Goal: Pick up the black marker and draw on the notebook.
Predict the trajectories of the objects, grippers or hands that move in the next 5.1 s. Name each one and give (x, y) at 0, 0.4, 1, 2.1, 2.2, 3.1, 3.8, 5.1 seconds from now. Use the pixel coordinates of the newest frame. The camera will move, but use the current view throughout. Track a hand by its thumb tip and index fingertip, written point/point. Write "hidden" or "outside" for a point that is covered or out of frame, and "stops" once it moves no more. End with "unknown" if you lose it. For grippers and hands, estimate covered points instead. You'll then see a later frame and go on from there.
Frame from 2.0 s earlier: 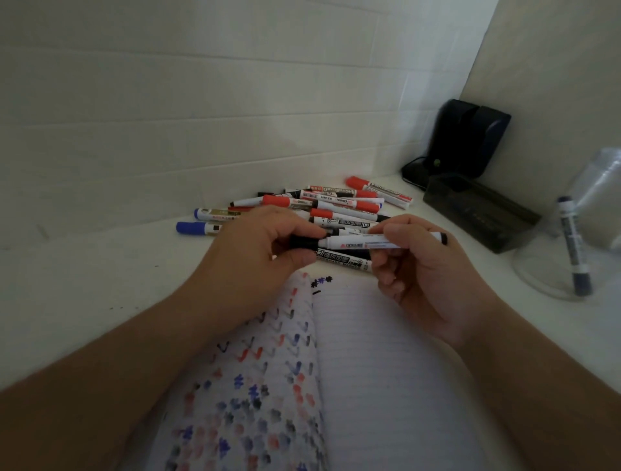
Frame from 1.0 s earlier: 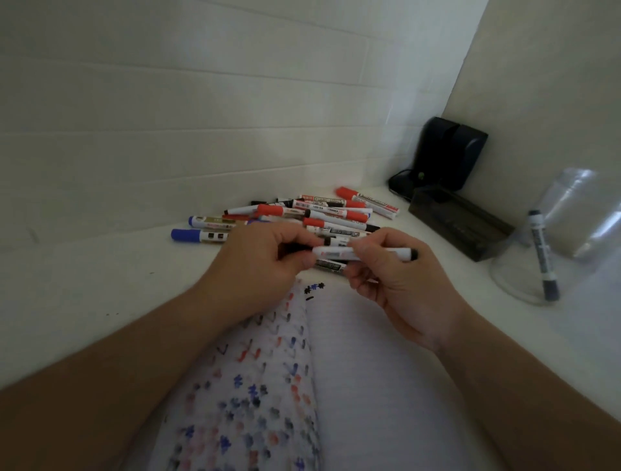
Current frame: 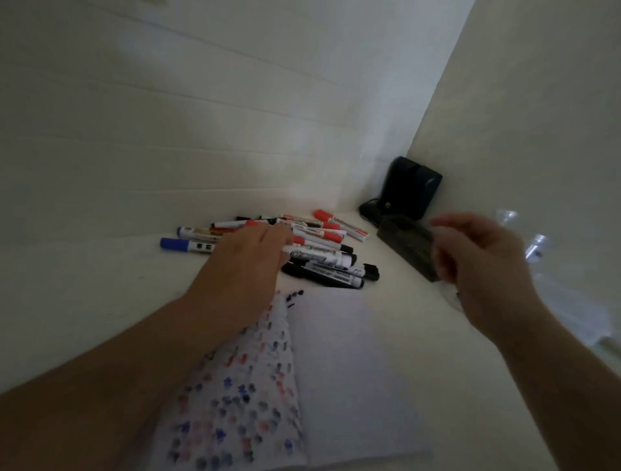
white marker with black cap and red logo: (517, 250) (468, 274) stops
white marker with black cap and black print: (312, 254) (341, 266) (370, 262) (350, 279) (353, 278) (351, 279) (352, 261) (307, 271)
left hand: (283, 252)/(292, 242) (313, 274)/(322, 274) (316, 309)/(304, 285) (318, 312)/(296, 297) (317, 312)/(295, 297) (319, 310)/(296, 296) (288, 270)/(290, 263) (284, 247)/(283, 272)
right hand: (438, 234)/(431, 228) (315, 243)/(293, 247) (340, 253)/(346, 263) (323, 287)/(332, 290) (324, 285)/(333, 289) (323, 286)/(332, 289) (369, 256)/(336, 255) (314, 258)/(307, 267)

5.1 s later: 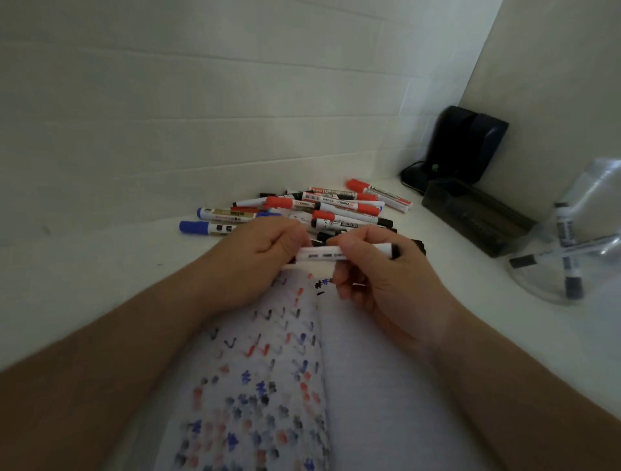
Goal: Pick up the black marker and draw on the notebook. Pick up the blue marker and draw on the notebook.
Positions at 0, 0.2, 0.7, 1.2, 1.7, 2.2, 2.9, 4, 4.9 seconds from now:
white marker with black cap and black print: (335, 253) (438, 187) outside (577, 241) stops
blue-capped marker with gold label: (221, 229) (221, 229) (227, 234) (331, 213) (392, 268) (404, 261) (414, 257) (394, 264) (397, 263)
left hand: (305, 226)/(308, 254) (236, 221)/(241, 215) (243, 234)/(226, 221) (327, 233)/(337, 233) (371, 271)/(395, 264) (382, 269)/(400, 260) (354, 309)/(335, 280) (354, 305)/(333, 281) (356, 304)/(334, 278)
right hand: (343, 236)/(333, 248) (448, 172)/(455, 181) outside (449, 229)/(439, 200) (356, 234)/(325, 220) (366, 241)/(337, 213) (364, 263)/(377, 256) (360, 271)/(370, 272) (363, 268)/(374, 271)

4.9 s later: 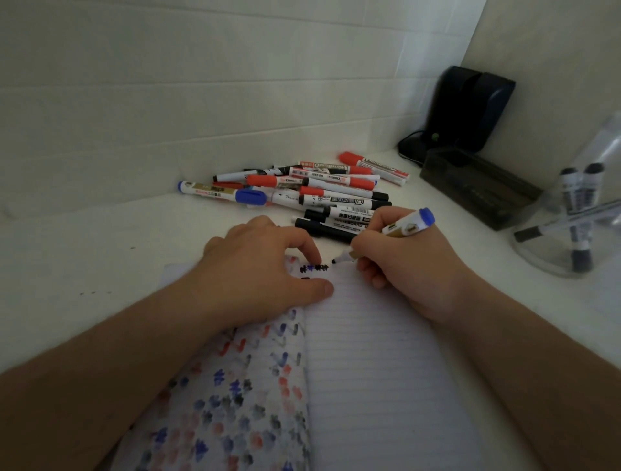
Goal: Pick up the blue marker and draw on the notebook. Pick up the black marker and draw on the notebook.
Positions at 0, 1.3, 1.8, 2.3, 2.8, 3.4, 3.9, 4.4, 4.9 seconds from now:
blue-capped marker with gold label: (385, 237) (347, 208) (346, 228) hidden outside outside hidden hidden hidden
all-black marker: (334, 232) (334, 232) (334, 232) (334, 232) (334, 232) (334, 232) (334, 232) (340, 242) (390, 214)
left hand: (344, 284)/(321, 257) (297, 183)/(319, 201) (316, 208)/(322, 226) outside outside outside (403, 249)/(413, 255) (323, 239)/(329, 224) (351, 226)/(356, 229)
right hand: (352, 245)/(364, 248) (381, 200)/(343, 203) (370, 218)/(344, 226) outside outside outside (508, 258)/(502, 252) (357, 226)/(363, 230) (374, 173)/(351, 184)

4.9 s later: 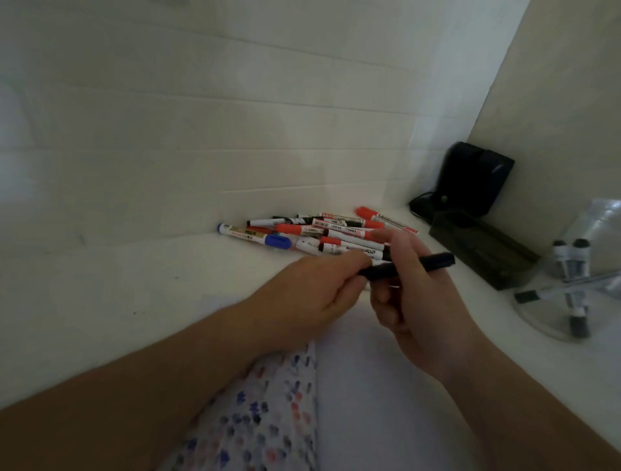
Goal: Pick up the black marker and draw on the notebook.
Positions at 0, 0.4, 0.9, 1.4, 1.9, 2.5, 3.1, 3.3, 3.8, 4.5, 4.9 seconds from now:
all-black marker: (398, 268) (440, 260) (387, 286) (390, 285) (389, 287) (401, 282) (375, 273) (365, 267) (375, 258) outside outside
left hand: (363, 277)/(368, 280) (349, 298)/(348, 269) (347, 326)/(336, 302) (347, 325)/(336, 302) (347, 326)/(335, 303) (326, 279)/(331, 260) (339, 278)/(345, 269) (335, 265)/(345, 258) (344, 261)/(344, 257) outside outside
right hand: (385, 236)/(365, 242) (423, 245)/(405, 247) (343, 284)/(362, 293) (351, 290)/(366, 297) (349, 290)/(365, 298) (353, 288)/(369, 284) (388, 264)/(371, 265) (379, 263)/(375, 265) (383, 257)/(376, 266) unknown

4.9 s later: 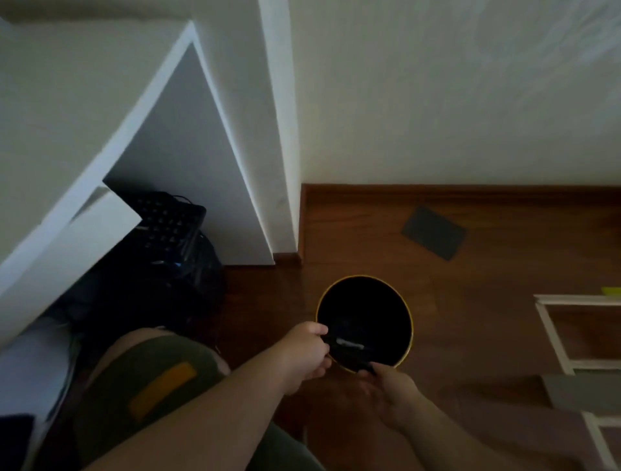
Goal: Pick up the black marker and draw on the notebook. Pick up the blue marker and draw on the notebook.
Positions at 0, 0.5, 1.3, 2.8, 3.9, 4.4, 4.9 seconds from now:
left hand: (325, 345)/(328, 328) (295, 247)/(302, 222) outside outside outside outside unknown
right hand: (371, 368)/(366, 371) (283, 244)/(268, 234) outside outside outside outside unknown

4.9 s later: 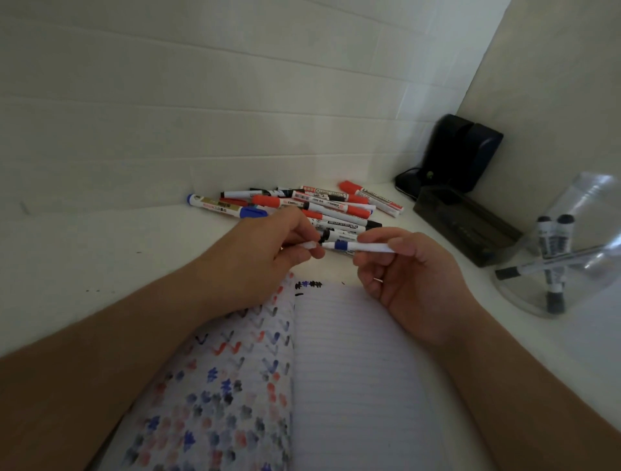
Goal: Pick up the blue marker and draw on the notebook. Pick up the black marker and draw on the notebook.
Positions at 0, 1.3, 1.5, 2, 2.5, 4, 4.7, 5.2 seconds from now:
thin white marker with blue band: (369, 248) (400, 241) (584, 365) outside outside hidden hidden hidden
white marker with black cap and bold lettering: hidden hidden hidden hidden hidden (380, 221) (328, 204) (361, 251)
left hand: (307, 250)/(316, 242) (357, 246)/(369, 246) (601, 387)/(601, 387) outside outside (315, 243)/(322, 231) (303, 227)/(317, 209) (330, 257)/(358, 224)
right hand: (383, 251)/(356, 241) (406, 233)/(426, 247) outside outside outside (369, 207)/(377, 216) (356, 227)/(356, 248) (345, 221)/(323, 226)

